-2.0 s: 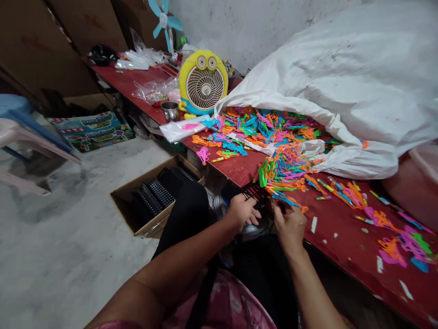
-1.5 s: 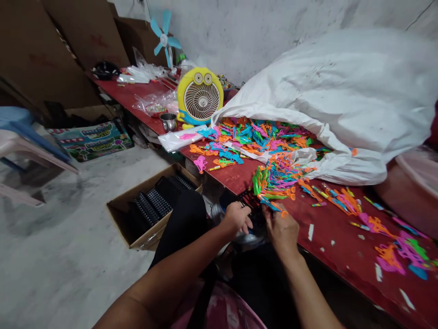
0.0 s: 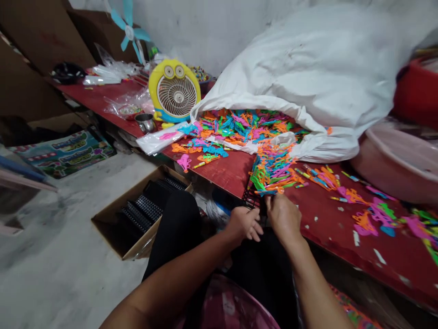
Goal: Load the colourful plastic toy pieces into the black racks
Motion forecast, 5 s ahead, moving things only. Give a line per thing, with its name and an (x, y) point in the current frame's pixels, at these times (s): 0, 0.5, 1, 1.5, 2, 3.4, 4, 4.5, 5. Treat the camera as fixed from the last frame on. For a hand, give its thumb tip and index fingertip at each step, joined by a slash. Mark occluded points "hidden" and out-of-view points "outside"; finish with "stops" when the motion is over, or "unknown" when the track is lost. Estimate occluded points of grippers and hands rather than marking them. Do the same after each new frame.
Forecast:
black rack loaded with colourful toy pieces: (267, 178) (280, 170) (279, 164) (278, 168) (276, 162) (269, 165) (260, 169) stops
left hand: (260, 209)/(261, 223) (285, 193)/(288, 184) (288, 186)/(279, 185) (287, 180)/(279, 179) (284, 176)/(277, 173) (252, 155)/(253, 154) (251, 199)/(252, 187) (270, 210)/(262, 191) (277, 216)/(273, 196)
right hand: (268, 195)/(270, 197) (274, 195)/(276, 190) (274, 190)/(272, 184) (270, 187)/(267, 186) (267, 181)/(263, 180) (268, 185)/(267, 181) (266, 180)/(265, 179) (280, 185)/(277, 180) (337, 208)/(335, 204)

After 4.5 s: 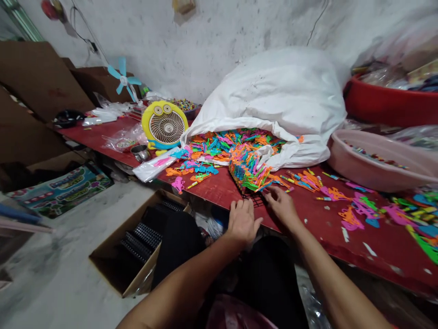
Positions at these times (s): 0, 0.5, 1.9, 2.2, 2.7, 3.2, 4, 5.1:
left hand: (262, 219)/(252, 202) (269, 224)/(262, 205) (264, 214)/(262, 201) (261, 211)/(261, 201) (260, 210)/(261, 201) (259, 211)/(261, 201) (254, 211)/(257, 204) (244, 196)/(243, 192)
right hand: (267, 194)/(265, 190) (322, 208)/(321, 205) (322, 208)/(318, 205) (322, 208)/(318, 205) (322, 208)/(318, 205) (321, 208)/(318, 206) (322, 208)/(319, 205) (326, 201)/(318, 197)

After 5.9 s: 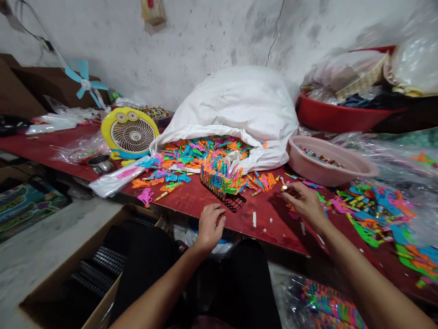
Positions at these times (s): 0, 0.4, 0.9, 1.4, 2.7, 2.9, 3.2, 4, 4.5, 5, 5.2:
black rack loaded with colourful toy pieces: (222, 184) (222, 184) (222, 184) (222, 184) (226, 190) (227, 191) (230, 199) (240, 195) stops
pink and orange toy pieces: (293, 201) (257, 210) (245, 219) (251, 219) (260, 206) (262, 205) (267, 208) (268, 198) (262, 200) (262, 198) (266, 197)
left hand: (223, 217)/(226, 211) (236, 214)/(242, 222) (234, 217)/(231, 221) (237, 220)/(235, 222) unknown
right hand: (281, 194)/(281, 191) (270, 220)/(270, 213) (255, 234)/(252, 229) (259, 231)/(257, 225) (259, 218)/(258, 221) (260, 219)/(260, 223) (263, 220)/(264, 224) (259, 205)/(262, 215) (257, 208)/(256, 210) (257, 207)/(254, 208) (258, 206)/(256, 214)

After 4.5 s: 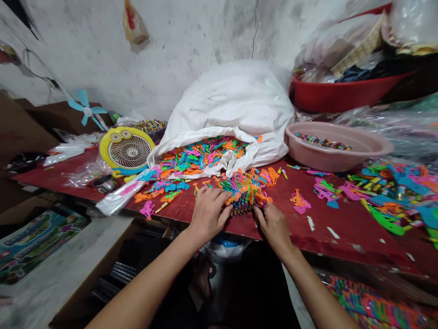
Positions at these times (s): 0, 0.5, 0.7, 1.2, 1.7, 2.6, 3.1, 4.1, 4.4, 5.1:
pink and orange toy pieces: (261, 198) (262, 196) (266, 195) (262, 186) (261, 185) (264, 194) (263, 196) hidden hidden hidden
left hand: (232, 206)/(233, 196) (232, 206)/(233, 197) (233, 206)/(232, 198) (251, 173)/(254, 164) (247, 180)/(255, 174) (247, 179)/(257, 169) (247, 178)/(258, 167) (261, 187)/(259, 187) (255, 187)/(255, 190) (257, 188)/(253, 172)

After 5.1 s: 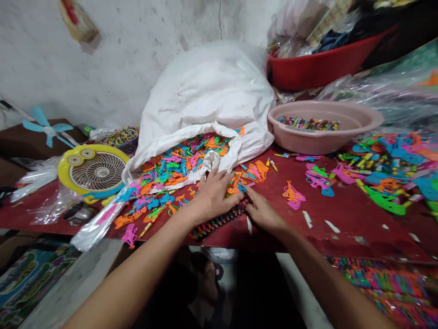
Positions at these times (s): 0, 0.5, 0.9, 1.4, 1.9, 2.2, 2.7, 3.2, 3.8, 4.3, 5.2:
black rack loaded with colourful toy pieces: (219, 216) (212, 219) (215, 216) (210, 216) (211, 213) (208, 216) (188, 217) (174, 222) (180, 216) (178, 217) (169, 211)
blue and orange toy pieces: hidden hidden hidden (223, 206) (249, 180) (243, 192) (243, 198) stops
left hand: (242, 195)/(237, 175) (239, 196)/(236, 198) (227, 205)/(231, 203) (215, 216)/(227, 211) (219, 218)/(229, 205) (204, 223)/(222, 212) (180, 237)/(198, 222) (174, 238)/(167, 222) (182, 239)/(171, 226) (169, 238)/(172, 225) (154, 225)/(166, 220)

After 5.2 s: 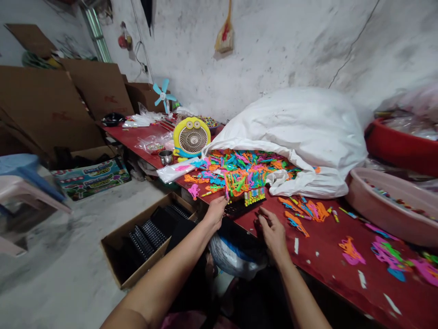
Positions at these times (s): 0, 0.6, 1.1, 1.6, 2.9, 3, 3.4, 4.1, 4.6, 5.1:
black rack loaded with colourful toy pieces: (244, 193) (252, 193) (251, 195) (251, 193) (253, 197) stops
left hand: (233, 195)/(235, 198) (238, 199)/(238, 203) (237, 201)/(238, 204) (238, 202)/(239, 202) (236, 208)/(239, 205) (237, 208)/(239, 205) (239, 207)/(240, 204) (240, 208)/(240, 205) (238, 210)/(241, 204) (236, 211)/(241, 204)

